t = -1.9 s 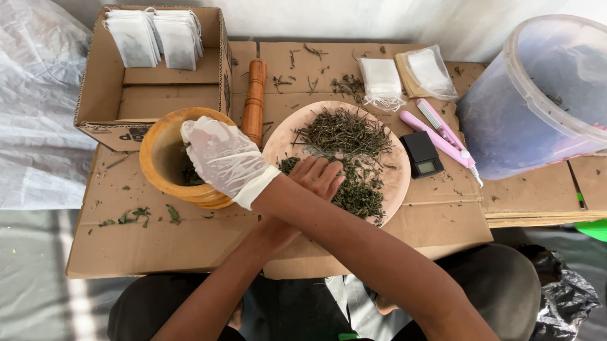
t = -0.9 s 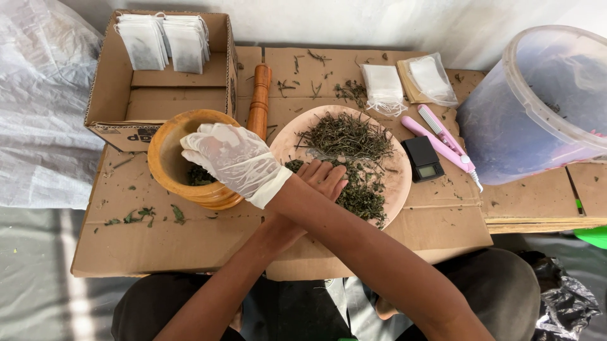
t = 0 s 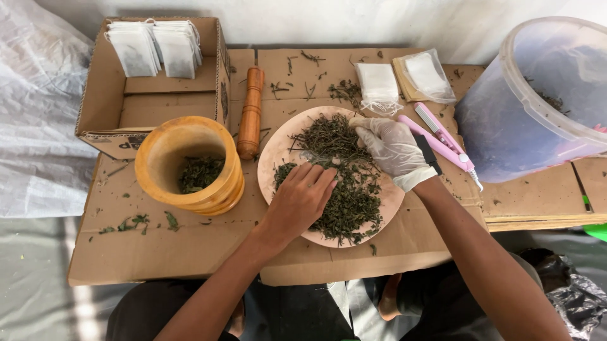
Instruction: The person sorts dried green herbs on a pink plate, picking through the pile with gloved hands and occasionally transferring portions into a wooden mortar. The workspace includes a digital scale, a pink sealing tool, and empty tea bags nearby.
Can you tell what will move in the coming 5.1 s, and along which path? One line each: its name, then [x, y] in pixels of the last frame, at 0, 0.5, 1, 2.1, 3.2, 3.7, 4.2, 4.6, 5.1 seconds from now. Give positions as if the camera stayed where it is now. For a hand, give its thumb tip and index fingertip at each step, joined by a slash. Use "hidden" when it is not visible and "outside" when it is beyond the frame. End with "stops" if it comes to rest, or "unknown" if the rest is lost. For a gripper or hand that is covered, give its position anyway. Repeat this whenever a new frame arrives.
small dried herb sprig: hidden hidden hidden hidden [358, 180] hidden hidden hidden [361, 162]
left hand: [334, 183]/[335, 174] [328, 174]/[326, 167] [329, 188]/[327, 181] [325, 182]/[322, 184] [337, 179]/[337, 183] [331, 184]/[326, 188] [329, 187]/[324, 193] [328, 183]/[324, 188] [328, 182]/[325, 186]
right hand: [356, 129]/[350, 123] [375, 147]/[372, 139] [353, 179]/[346, 170] [344, 193]/[337, 182] [341, 184]/[337, 173] [341, 182]/[338, 172] [332, 194]/[329, 184] [343, 184]/[337, 175] [347, 169]/[344, 158]

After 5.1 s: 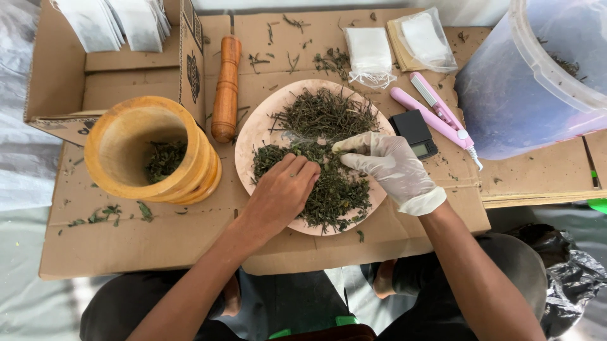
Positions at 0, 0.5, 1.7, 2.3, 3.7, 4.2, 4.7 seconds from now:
small dried herb sprig: [353, 151] [357, 140] [158, 129] hidden hidden hidden hidden
left hand: [317, 174]/[315, 178] [321, 172]/[315, 176] [317, 181]/[305, 187] [318, 170]/[311, 170] [314, 173]/[311, 176] [315, 163]/[312, 171] [320, 166]/[320, 169]
right hand: [337, 159]/[334, 146] [344, 149]/[343, 137] [125, 139]/[144, 138] [287, 125]/[280, 112] [333, 166]/[333, 160] [332, 169]/[334, 161] [328, 167]/[322, 158]

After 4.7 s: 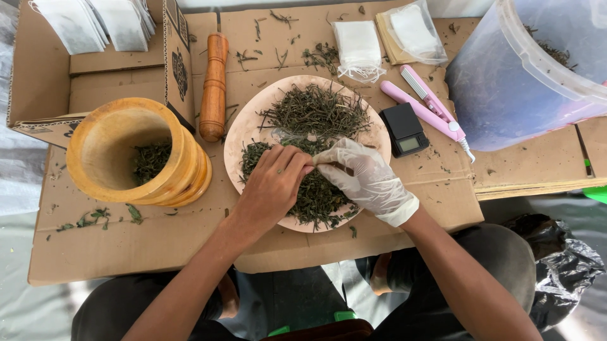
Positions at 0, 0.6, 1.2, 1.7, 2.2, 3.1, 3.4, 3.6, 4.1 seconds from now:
left hand: [310, 167]/[310, 170] [315, 168]/[314, 170] [308, 161]/[314, 159] [298, 166]/[305, 164] [320, 186]/[308, 188] [315, 175]/[310, 179] [311, 172]/[304, 177] [303, 164]/[298, 170] [301, 172]/[301, 169]
right hand: [318, 167]/[312, 159] [312, 179]/[309, 160] [314, 169]/[314, 162] [347, 114]/[353, 105] [331, 175]/[325, 165] [324, 172]/[316, 166] [331, 165]/[327, 158] [339, 142]/[335, 139] [310, 177]/[301, 157]

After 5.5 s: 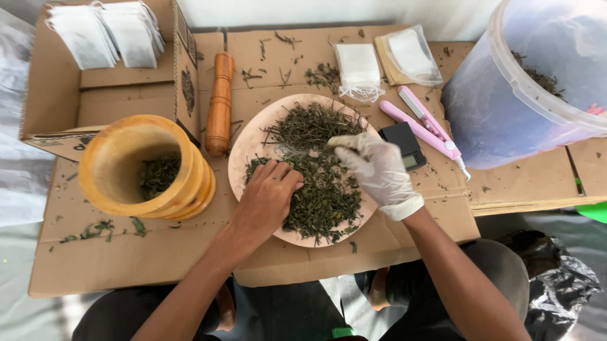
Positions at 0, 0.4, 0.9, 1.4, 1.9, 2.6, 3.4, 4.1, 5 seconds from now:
left hand: [300, 182]/[299, 184] [300, 178]/[299, 180] [292, 171]/[297, 168] [293, 172]/[297, 172] [287, 171]/[290, 169] [311, 181]/[312, 168] [307, 178]/[301, 182] [310, 181]/[308, 185] [293, 166]/[287, 173]
right hand: [332, 152]/[326, 145] [332, 142]/[332, 116] [295, 198]/[286, 182] [309, 181]/[303, 175] [303, 185]/[291, 178] [315, 174]/[316, 160] [317, 171]/[317, 162] [308, 178]/[309, 167] [324, 169]/[322, 159]

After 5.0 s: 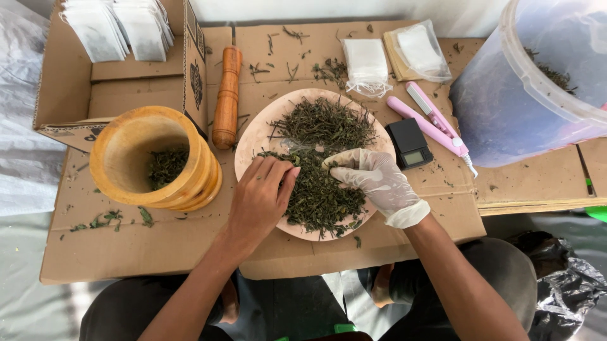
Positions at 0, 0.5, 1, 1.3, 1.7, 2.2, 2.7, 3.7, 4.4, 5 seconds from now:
pinch of dried green leaves: [332, 166] [372, 110] hidden hidden hidden [371, 121] [372, 119] [360, 124] [150, 145] hidden
left hand: [299, 169]/[292, 176] [296, 164]/[291, 171] [297, 166]/[292, 171] [296, 167]/[292, 174] [295, 168]/[292, 173] [296, 169]/[292, 173] [298, 169]/[293, 172] [300, 170]/[296, 174] [281, 186]/[267, 169] [292, 175]/[288, 178]
right hand: [329, 172]/[327, 162] [356, 114]/[362, 103] [354, 125]/[353, 116] [339, 134]/[340, 116] [340, 125]/[341, 118] [352, 122]/[353, 116] [362, 122]/[364, 115] [355, 127]/[356, 123] [147, 146]/[142, 136] [321, 136]/[310, 126]

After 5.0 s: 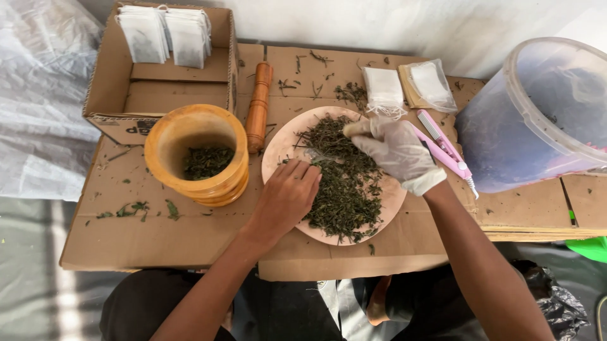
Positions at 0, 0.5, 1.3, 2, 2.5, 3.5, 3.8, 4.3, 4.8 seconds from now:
left hand: [321, 175]/[315, 178] [321, 175]/[314, 178] [333, 180]/[324, 172] stops
right hand: [350, 142]/[340, 132] [360, 149]/[359, 142] [344, 176]/[336, 159] [361, 163]/[361, 154] [356, 161]/[361, 157] [374, 142]/[367, 140] [374, 153]/[367, 157] [362, 167]/[366, 170] [369, 165]/[370, 168]

